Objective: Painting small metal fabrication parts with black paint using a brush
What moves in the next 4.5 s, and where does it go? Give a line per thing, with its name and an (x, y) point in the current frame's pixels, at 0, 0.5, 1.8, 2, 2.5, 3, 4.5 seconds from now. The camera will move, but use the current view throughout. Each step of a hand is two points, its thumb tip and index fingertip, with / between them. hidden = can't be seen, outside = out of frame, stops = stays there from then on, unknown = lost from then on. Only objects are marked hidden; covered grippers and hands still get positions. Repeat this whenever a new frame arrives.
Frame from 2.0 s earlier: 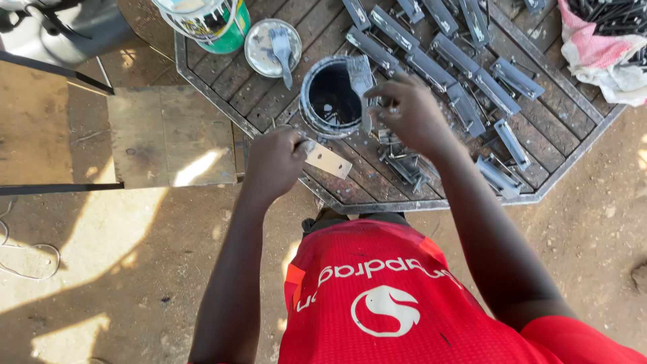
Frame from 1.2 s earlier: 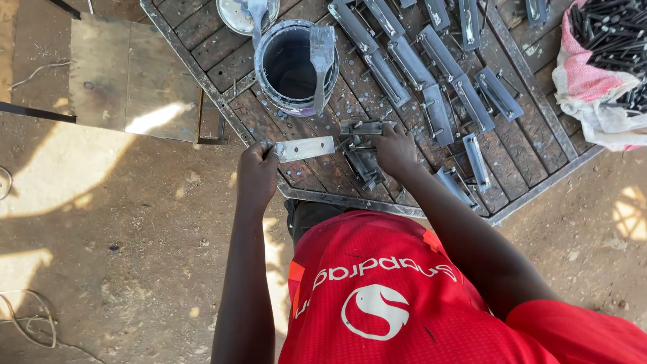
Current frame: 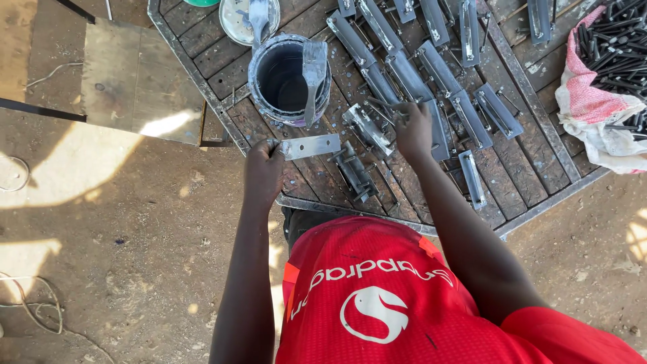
metal angle bracket with two holes: (309, 147) (325, 146) (322, 137) (325, 134) (336, 133) (339, 132) (356, 131)
left hand: (281, 149)/(286, 152) (293, 147)/(298, 148) (300, 161)/(293, 169) (304, 162)/(298, 167) (314, 159)/(308, 164) (315, 158)/(311, 162) (332, 158)/(334, 158)
right hand: (396, 120)/(395, 112) (386, 192)/(392, 181) (371, 147)/(364, 142) (367, 149)/(359, 146) (372, 149)/(365, 146) (374, 148)/(366, 145) (381, 140)/(383, 140)

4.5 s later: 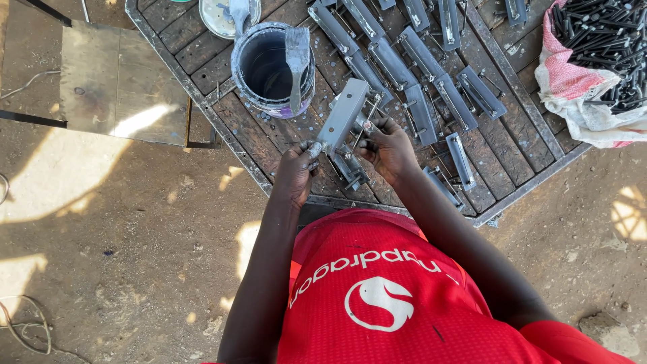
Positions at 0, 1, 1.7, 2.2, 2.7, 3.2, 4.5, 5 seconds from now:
metal angle bracket with two holes: (342, 115) (318, 132) (299, 141) (303, 134) (299, 135) (311, 146) (326, 141) (326, 141)
thin metal strip with bolts: (358, 105) (358, 105) (358, 105) (358, 105) (358, 105) (355, 100) (354, 96) (343, 108)
metal angle bracket with bolts: hidden (352, 120) (338, 114) (332, 120) (336, 126) stops
left hand: (319, 144)/(321, 145) (299, 157)/(300, 156) (286, 162)/(289, 164) (288, 157)/(291, 157) (285, 158)/(288, 160) (292, 165)/(297, 167) (305, 157)/(311, 155) (302, 154)/(310, 149)
right hand: (367, 124)/(369, 125) (377, 140)/(375, 138) (355, 135)/(350, 132) (359, 144)/(356, 147) (371, 123)/(376, 117) (366, 104)/(369, 101) (366, 99)/(364, 94) (359, 114)/(354, 107)

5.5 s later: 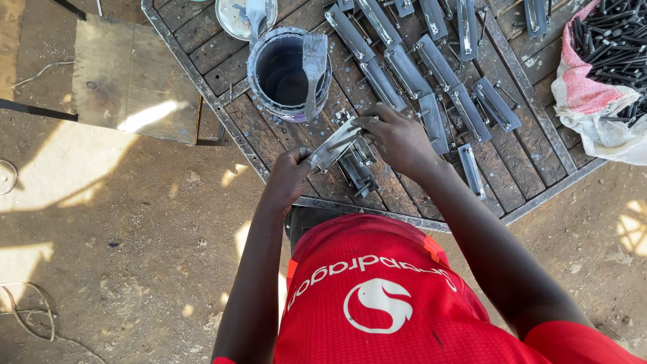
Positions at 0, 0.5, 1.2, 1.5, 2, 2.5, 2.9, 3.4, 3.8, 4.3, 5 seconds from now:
metal angle bracket with two holes: (336, 145) (336, 145) (336, 139) (336, 140) (345, 142) (361, 161) (341, 163) (331, 161) (318, 149) (295, 160) (276, 157)
thin metal strip with bolts: (345, 138) (348, 139) (344, 139) (343, 143) (363, 140) (371, 145) (343, 151) (313, 148) (293, 145) (271, 143) (271, 143)
left hand: (313, 159)/(319, 154) (316, 157)/(323, 155) (310, 159)/(316, 158) (321, 154)/(325, 154) (314, 152)/(322, 156) (337, 163)/(335, 163) (321, 169)/(325, 169) (312, 152)/(314, 156) (292, 139)/(296, 133) (303, 178)/(310, 184) (282, 164)/(290, 183)
right hand: (366, 132)/(359, 129) (360, 141)/(361, 128) (352, 149)/(354, 140) (353, 157)/(350, 130) (371, 143)/(372, 131) (376, 136)/(369, 126) (344, 157)/(326, 140) (334, 156)/(329, 137) (335, 150)/(330, 146) (313, 166)/(311, 154) (306, 176)/(294, 170)

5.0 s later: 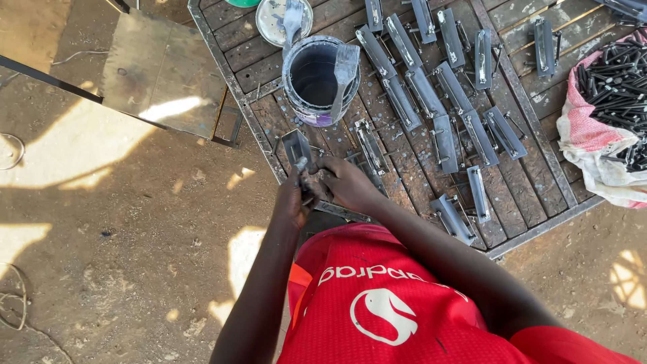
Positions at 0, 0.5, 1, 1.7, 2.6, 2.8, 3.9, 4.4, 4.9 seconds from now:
metal angle bracket with two holes: (298, 152) (281, 158) (250, 121) (244, 64) (282, 62) (283, 67) (286, 82) (293, 77) (285, 53)
paint-covered paintbrush: (344, 78) (345, 76) (343, 66) (322, 65) (340, 82) (337, 91) (318, 76) (338, 80) (380, 99)
left hand: (304, 158)/(307, 178) (271, 171)/(262, 189) (247, 116)/(219, 129) (243, 50)/(211, 74) (290, 46)/(251, 50) (290, 54)/(254, 50) (309, 67)/(267, 63) (309, 66)/(266, 56) (269, 60)/(277, 81)
right hand: (327, 171)/(314, 164) (355, 107)/(344, 96) (344, 94)/(337, 86) (317, 64)/(329, 73) (348, 83)/(351, 89) (345, 94)/(346, 98) (326, 86)/(329, 77) (352, 91)/(358, 86) (401, 107)/(400, 115)

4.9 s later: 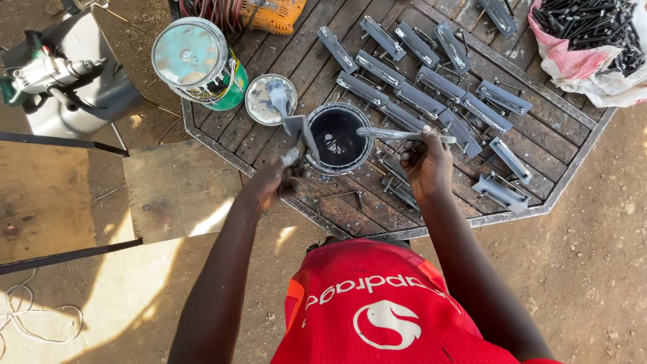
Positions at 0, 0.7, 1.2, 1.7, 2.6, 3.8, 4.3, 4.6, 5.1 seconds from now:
metal angle bracket with two holes: (301, 136) (308, 154) (311, 147) (307, 144) (303, 130) (303, 123) (289, 176) (289, 215) (292, 216)
paint-covered paintbrush: (401, 135) (395, 144) (371, 157) (381, 159) (394, 147) (379, 152) (367, 130) (350, 123) (350, 130)
left hand: (294, 151)/(302, 160) (324, 165)/(276, 160) (328, 159)/(279, 149) (324, 157)/(276, 140) (325, 161)/(265, 136) (330, 155)/(273, 126) (282, 180)/(280, 192) (288, 209)/(295, 237) (281, 211)/(300, 235)
right hand: (423, 134)/(424, 139) (413, 132)/(414, 134) (388, 149)/(390, 148) (391, 156)/(392, 154) (415, 142)/(415, 148) (402, 153)/(393, 155) (376, 158)/(364, 148) (361, 159)/(351, 140) (341, 206)/(338, 196)

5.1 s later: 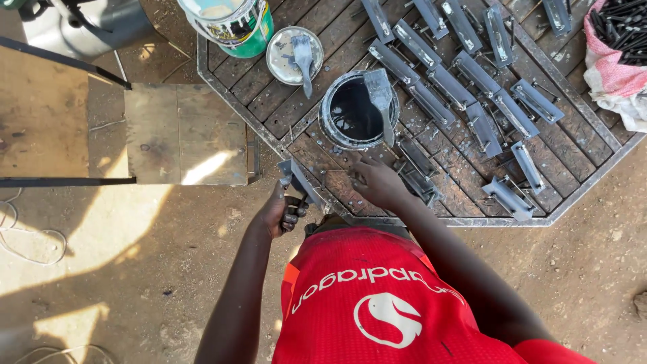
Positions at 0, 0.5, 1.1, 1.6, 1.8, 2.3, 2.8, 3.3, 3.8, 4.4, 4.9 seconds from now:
metal angle bracket with two holes: (301, 182) (293, 195) (302, 188) (302, 195) (302, 191) (306, 187) (309, 183) (317, 189) (314, 188) (317, 183) (334, 177)
paint-covered paintbrush: (382, 102) (382, 102) (382, 102) (382, 102) (382, 102) (382, 102) (382, 102) (382, 102) (383, 101) (395, 87) (349, 147)
thin metal strip with bolts: (339, 173) (339, 173) (348, 160) (363, 141) (335, 155) (325, 173) (323, 176) (321, 183) (317, 182) (322, 177) (337, 173)
left hand: (291, 175)/(305, 204) (277, 191)/(307, 214) (280, 184)/(311, 206) (280, 182)/(310, 208) (285, 179)/(308, 205) (290, 177)/(314, 202) (294, 174)/(317, 200) (300, 172)/(321, 202) (294, 176)/(317, 202) (295, 161)/(326, 196) (298, 154)/(317, 185)
right hand: (353, 182)/(351, 171) (351, 173)/(351, 162) (369, 173)/(359, 163) (356, 181)/(353, 170) (345, 190)/(337, 183) (339, 197)/(331, 195) (340, 197)/(330, 194) (338, 197)/(333, 182) (379, 149)/(398, 133) (404, 101)/(400, 89) (357, 143)/(352, 135)

